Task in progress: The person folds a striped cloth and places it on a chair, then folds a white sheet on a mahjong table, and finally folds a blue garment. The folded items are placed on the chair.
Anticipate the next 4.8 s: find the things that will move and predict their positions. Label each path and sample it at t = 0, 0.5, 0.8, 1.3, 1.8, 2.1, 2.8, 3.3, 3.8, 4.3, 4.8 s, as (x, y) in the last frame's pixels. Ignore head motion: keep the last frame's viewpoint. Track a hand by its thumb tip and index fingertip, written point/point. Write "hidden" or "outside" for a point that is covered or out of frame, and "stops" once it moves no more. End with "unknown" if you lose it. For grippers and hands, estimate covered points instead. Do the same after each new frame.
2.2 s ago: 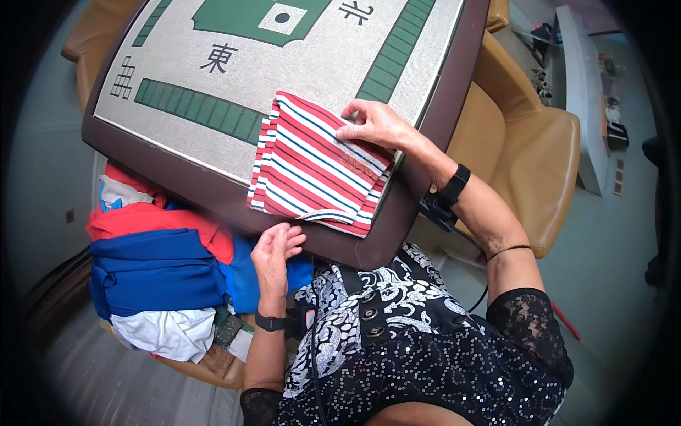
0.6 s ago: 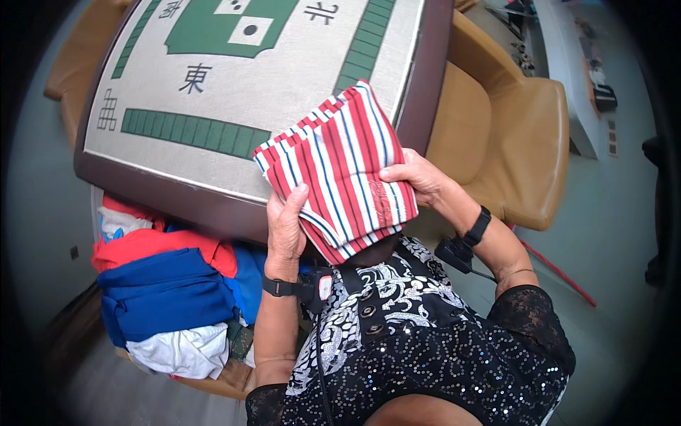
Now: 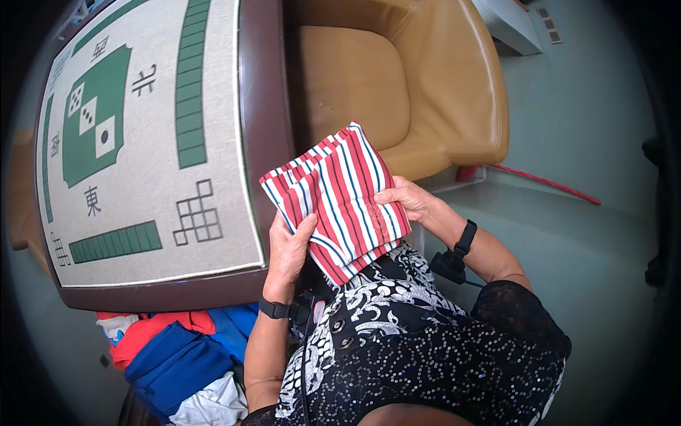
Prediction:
red and white striped cloth: (335, 204) (333, 85) (345, 113) (318, 112) (282, 158) stops
white sheet: (213, 405) (213, 405) (213, 405) (213, 405) (213, 405) (213, 405) (213, 405) (145, 421) outside (136, 401) (128, 337)
left hand: (314, 212)/(306, 195) (309, 88)/(304, 75) (331, 96)/(335, 82) (297, 140)/(291, 130) (194, 243)/(186, 227) (138, 337)/(135, 331) (137, 395)/(136, 395) (152, 417)/outside outside outside (129, 409)/(131, 405)
right hand: (375, 197)/(359, 182) (365, 100)/(364, 88) (343, 150)/(339, 143) (347, 148)/(347, 139) (239, 170)/(228, 170) (163, 252)/(149, 258) (141, 274)/(120, 272) (135, 278)/(116, 276) (133, 278)/(114, 277) (172, 393)/(135, 372) (147, 399)/(141, 372)

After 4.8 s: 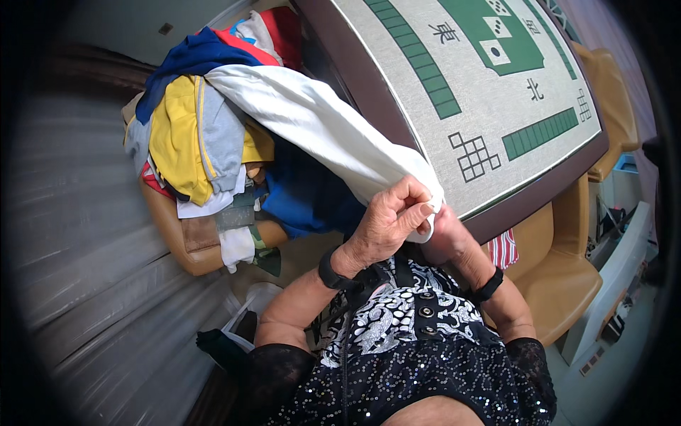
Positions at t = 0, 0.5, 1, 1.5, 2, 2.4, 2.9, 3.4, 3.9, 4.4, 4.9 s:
white sheet: (325, 130) (375, 129) (385, 133) (393, 130) (383, 125) (369, 119) (389, 160) (393, 217) (355, 239) (361, 254) (368, 263)
left hand: (431, 207)/(429, 207) (387, 182)/(390, 183) (337, 150)/(362, 153) (396, 175)/(394, 182) (419, 185)/(419, 198) (426, 180)/(430, 188) (317, 127)/(327, 122) (296, 146)/(309, 141) (290, 198)/(296, 191) (289, 230)/(288, 225) (286, 222)/(282, 218)
right hand: (425, 225)/(407, 196) (500, 173)/(495, 163) (522, 175)/(518, 169) (513, 150)/(510, 145) (414, 231)/(435, 187) (444, 202)/(440, 183) (476, 274)/(470, 266) (492, 319)/(487, 314) (459, 331)/(457, 330) (459, 345)/(456, 342) (480, 332)/(478, 330)

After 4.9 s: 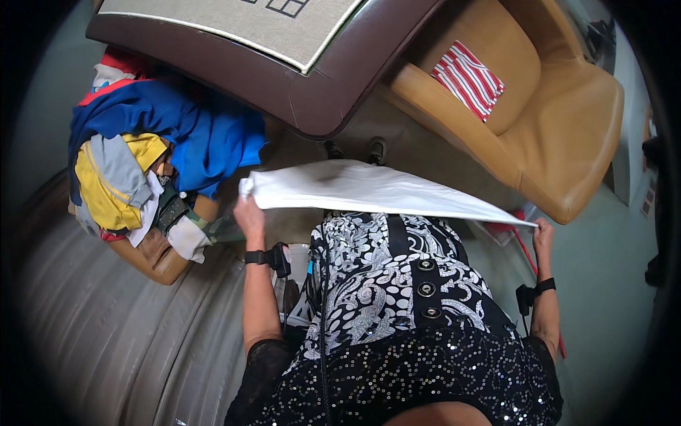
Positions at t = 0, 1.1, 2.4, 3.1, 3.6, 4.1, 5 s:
white sheet: (372, 190) (398, 159) (476, 13) outside outside outside outside
left hand: (250, 193)/(247, 191) (114, 207)/(126, 179) unknown
right hand: (537, 226)/(534, 224) (596, 174)/(596, 160) unknown

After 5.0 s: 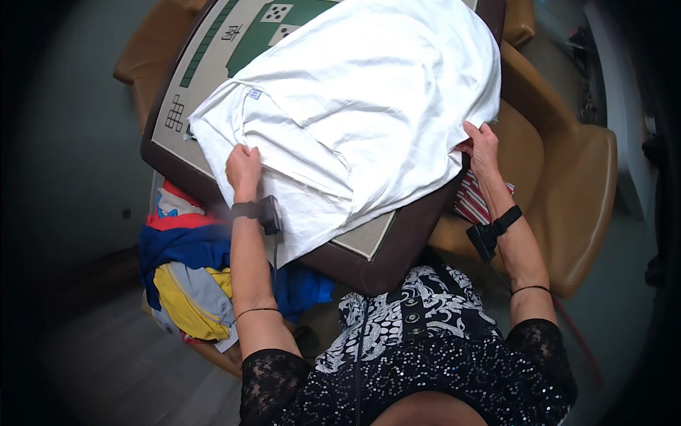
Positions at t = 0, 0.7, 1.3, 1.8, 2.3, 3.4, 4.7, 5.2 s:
white sheet: (356, 117) (351, 126) (368, 121) (346, 116) (294, 148) (311, 159) (323, 149) (333, 154)
left hand: (255, 148)/(248, 156) (326, 208)/(319, 197) (331, 240)/(326, 238) (335, 233)/(330, 226) (246, 243)/(273, 226) (282, 243)/(285, 243) (309, 262)/(312, 262) (345, 268)/(349, 265)
right hand: (464, 122)/(463, 125) (465, 126)/(463, 125) (498, 126)/(494, 114) (521, 74)/(512, 70) (314, 219)/(290, 214) (421, 176)/(403, 168) (467, 151)/(452, 144) (475, 138)/(469, 145)

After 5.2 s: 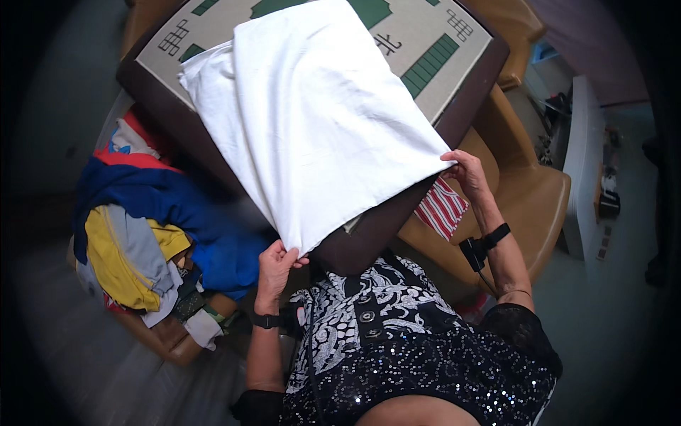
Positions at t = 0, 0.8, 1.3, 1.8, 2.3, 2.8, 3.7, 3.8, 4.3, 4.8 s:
white sheet: (314, 126) (309, 131) (302, 126) (363, 117) (364, 114) (364, 112) (362, 106) (362, 106) (366, 117) (368, 116)
left hand: (297, 247)/(301, 244) (280, 263)/(271, 241) (266, 268)/(267, 255) (384, 241)/(389, 230) (252, 143)/(255, 140) (248, 77)/(245, 80) (235, 94)/(233, 100) (233, 97)/(231, 102) (228, 99)/(227, 103) (233, 111)/(231, 115)
right hand: (453, 153)/(445, 157) (435, 168)/(433, 163) (433, 142)/(430, 139) (504, 62)/(497, 57) (423, 188)/(426, 181) (408, 199)/(416, 188) (454, 176)/(454, 178) (456, 186)/(453, 189) (442, 182)/(425, 181) (447, 172)/(441, 169)

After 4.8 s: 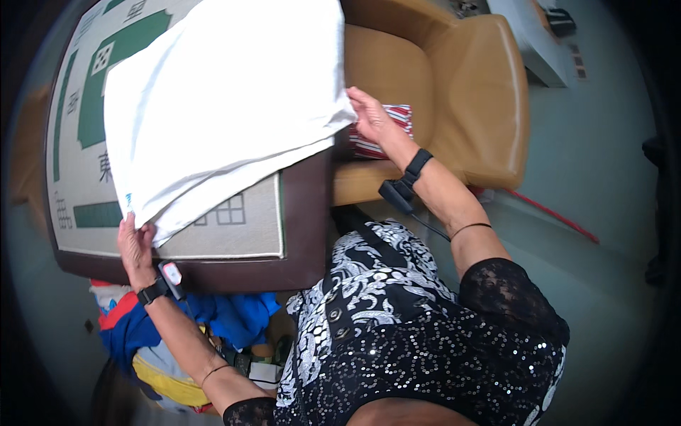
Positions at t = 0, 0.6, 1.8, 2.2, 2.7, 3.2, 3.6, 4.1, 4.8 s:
white sheet: (229, 106) (222, 121) (241, 113) (233, 108) (239, 129) (230, 125) (255, 139) hidden (168, 101)
left hand: (131, 208)/(134, 211) (125, 214)/(130, 215) (150, 232)/(149, 237) (150, 238)/(151, 231) (170, 257)/(172, 241) (186, 260)/(189, 249) (213, 286)/(213, 256) unknown
right hand: (354, 88)/(347, 89) (356, 87)/(347, 85) (371, 108)/(365, 110) (383, 107)/(373, 111) (444, 79)/(419, 67) (474, 59)/(437, 43) (470, 5)/(449, 9) unknown

